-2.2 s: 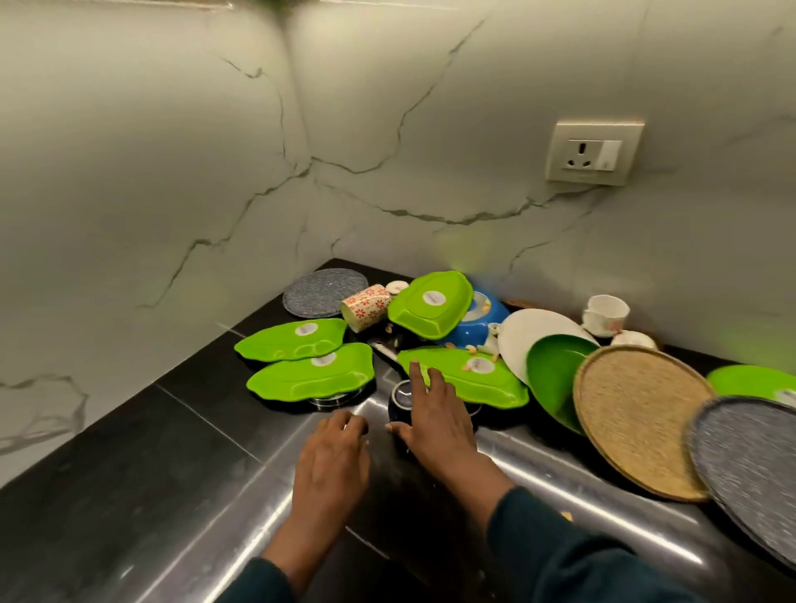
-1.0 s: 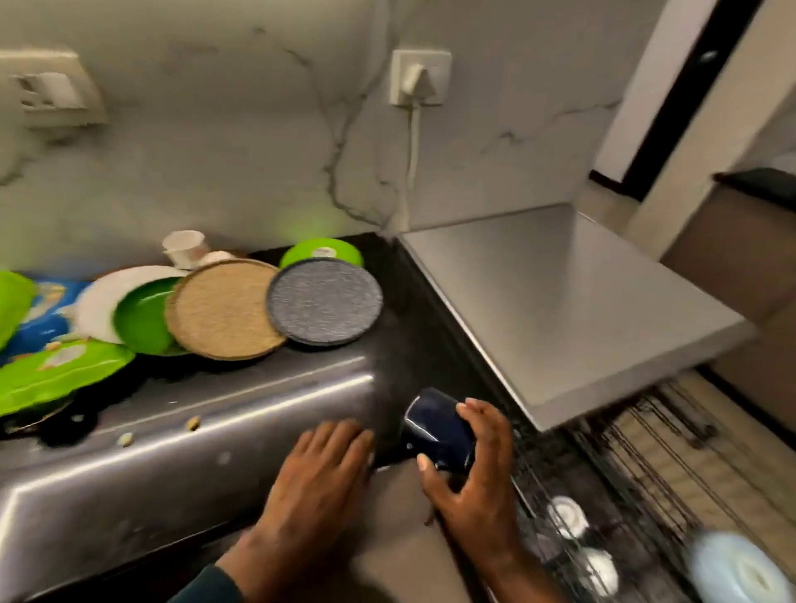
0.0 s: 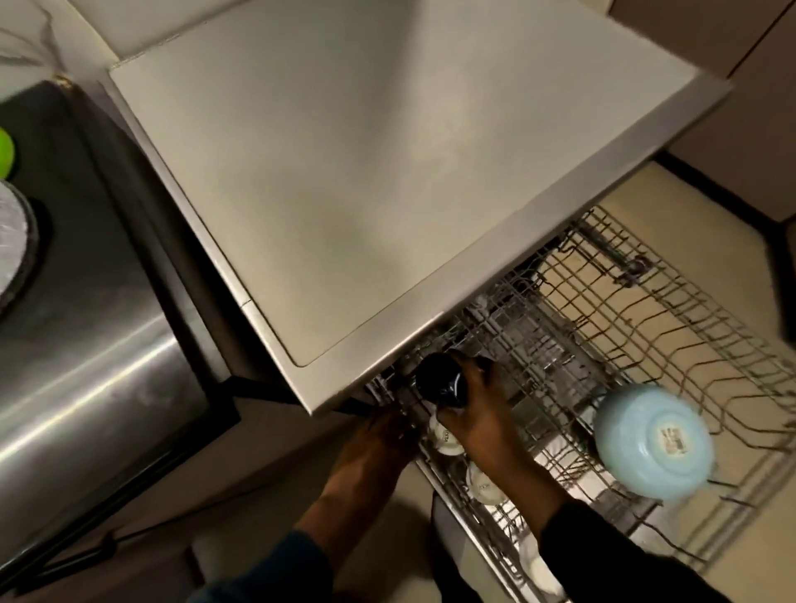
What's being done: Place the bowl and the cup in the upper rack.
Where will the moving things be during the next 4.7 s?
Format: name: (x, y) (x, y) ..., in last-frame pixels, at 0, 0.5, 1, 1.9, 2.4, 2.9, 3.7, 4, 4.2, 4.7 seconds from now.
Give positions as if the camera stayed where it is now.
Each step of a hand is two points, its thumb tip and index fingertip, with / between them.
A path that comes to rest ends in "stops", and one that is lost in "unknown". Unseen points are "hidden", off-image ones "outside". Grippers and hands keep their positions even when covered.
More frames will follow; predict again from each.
dark blue cup: (442, 379) (427, 379) (412, 379) stops

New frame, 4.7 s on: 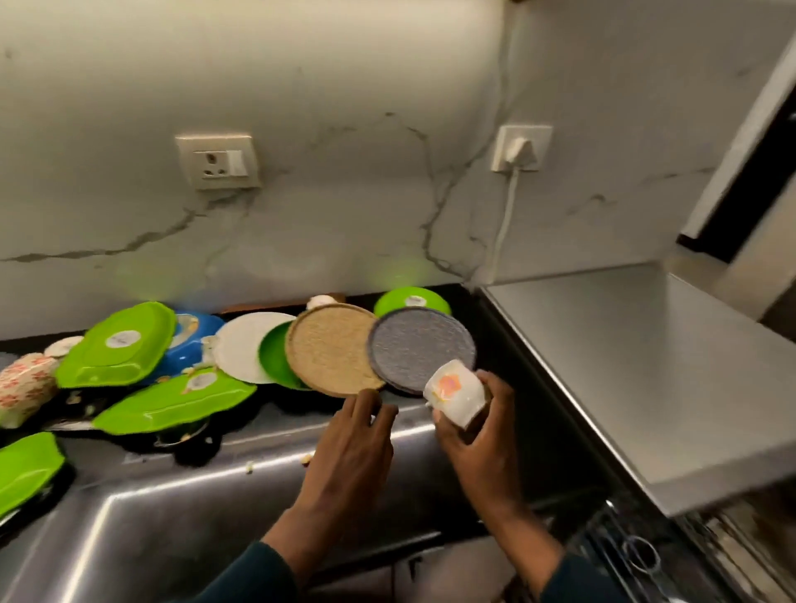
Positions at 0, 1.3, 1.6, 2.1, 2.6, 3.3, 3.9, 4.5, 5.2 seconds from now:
white teacup with orange flower: (455, 393) outside outside outside hidden hidden hidden hidden hidden
white teacup with orange flower: (322, 302) (322, 302) (322, 302) (322, 302) (322, 302) (322, 302) (322, 302) (306, 304) (337, 332)
left hand: (385, 442)/(393, 420) outside outside outside (727, 573)/(740, 557) (271, 469)/(274, 441) (228, 384)/(227, 365) (212, 363)/(211, 348) (268, 392)/(267, 373)
right hand: (436, 414)/(474, 375) outside outside outside (781, 523)/(774, 505) (366, 446)/(358, 420) (311, 306)/(315, 296) (296, 316)/(310, 302) (326, 323)/(337, 310)

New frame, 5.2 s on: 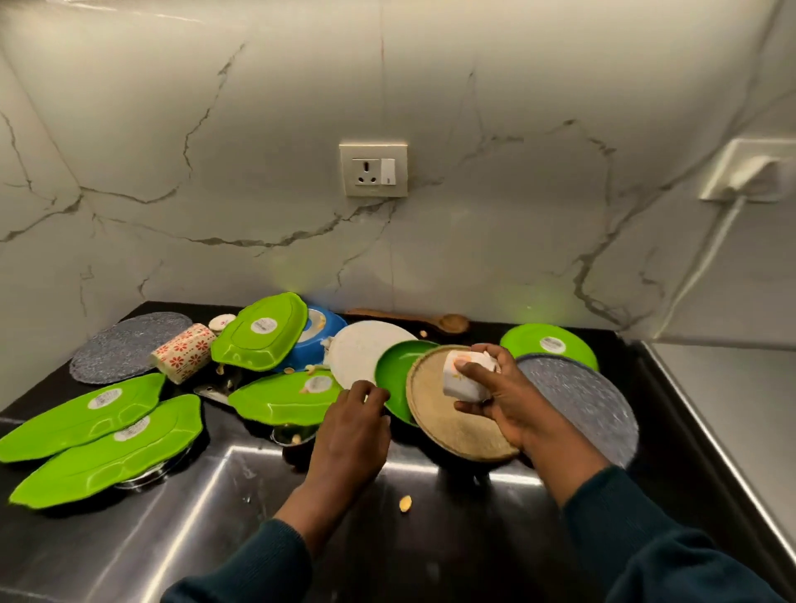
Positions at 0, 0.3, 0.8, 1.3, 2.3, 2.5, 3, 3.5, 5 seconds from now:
white teacup with orange flower: (468, 375) (595, 521) outside outside outside outside outside hidden hidden
left hand: (383, 425)/(386, 402) (498, 550)/(517, 519) outside outside outside outside outside (439, 542)/(449, 520) (185, 377)/(182, 364)
right hand: (458, 363)/(471, 348) (580, 521)/(605, 475) outside outside outside outside outside (550, 549)/(546, 528) (223, 348)/(212, 324)

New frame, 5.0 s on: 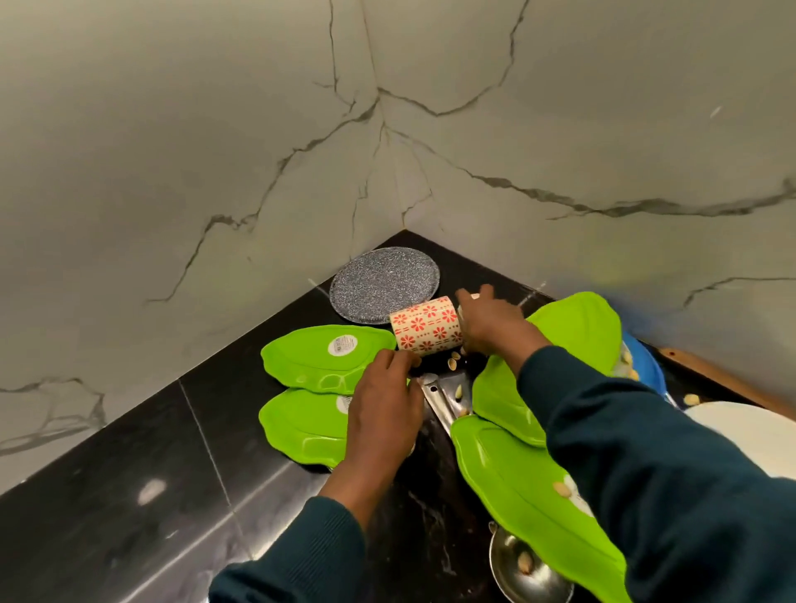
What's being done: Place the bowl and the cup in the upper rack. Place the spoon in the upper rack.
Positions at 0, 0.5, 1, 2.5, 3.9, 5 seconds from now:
small cream cup: (470, 306) (484, 333) (605, 583) hidden hidden hidden
left hand: (415, 382)/(417, 360) (439, 399)/(443, 374) (445, 584)/(465, 548) unknown
right hand: (466, 337)/(463, 298) (483, 359)/(485, 304) outside/(638, 561) unknown

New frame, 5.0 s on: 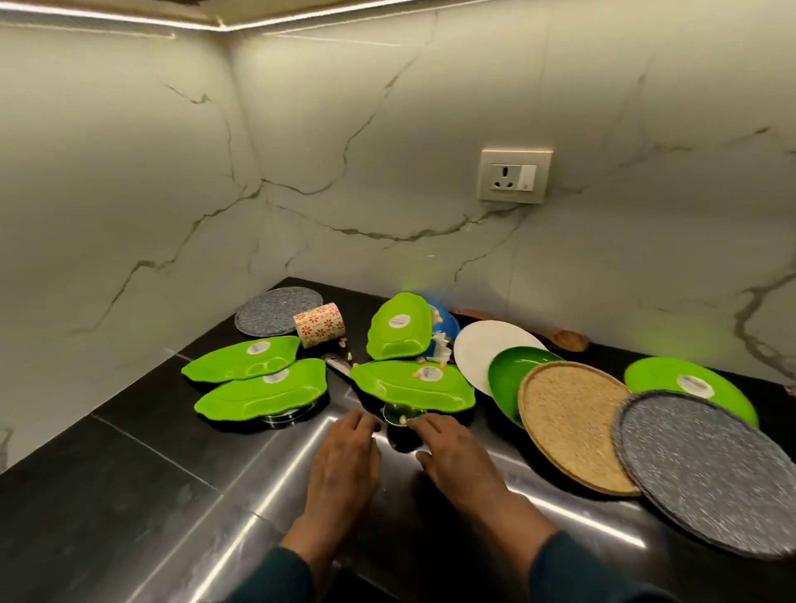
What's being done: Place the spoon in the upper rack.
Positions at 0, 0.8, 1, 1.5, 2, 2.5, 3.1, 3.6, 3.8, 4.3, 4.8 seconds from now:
steel ladle spoon: (345, 368) (400, 389) (436, 395) (681, 535) hidden hidden hidden hidden hidden hidden hidden
left hand: (368, 453)/(382, 436) (338, 436)/(351, 415) (346, 457)/(360, 437) (520, 539)/(538, 528) outside unknown
right hand: (423, 470)/(410, 430) (450, 387)/(441, 390) (503, 406)/(491, 403) outside unknown

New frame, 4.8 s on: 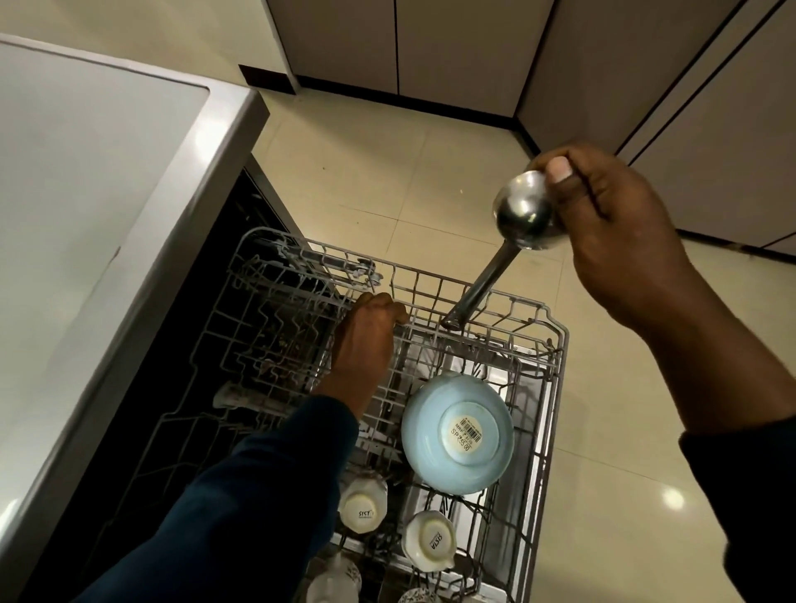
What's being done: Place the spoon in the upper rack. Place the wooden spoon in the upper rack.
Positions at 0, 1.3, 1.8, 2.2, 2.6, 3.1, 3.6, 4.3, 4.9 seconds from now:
steel ladle spoon: (502, 259) (428, 344) hidden hidden hidden hidden hidden hidden hidden
left hand: (383, 333)/(405, 319) (341, 385)/(370, 334) outside unknown
right hand: (559, 161)/(528, 182) (454, 335)/(430, 316) unknown

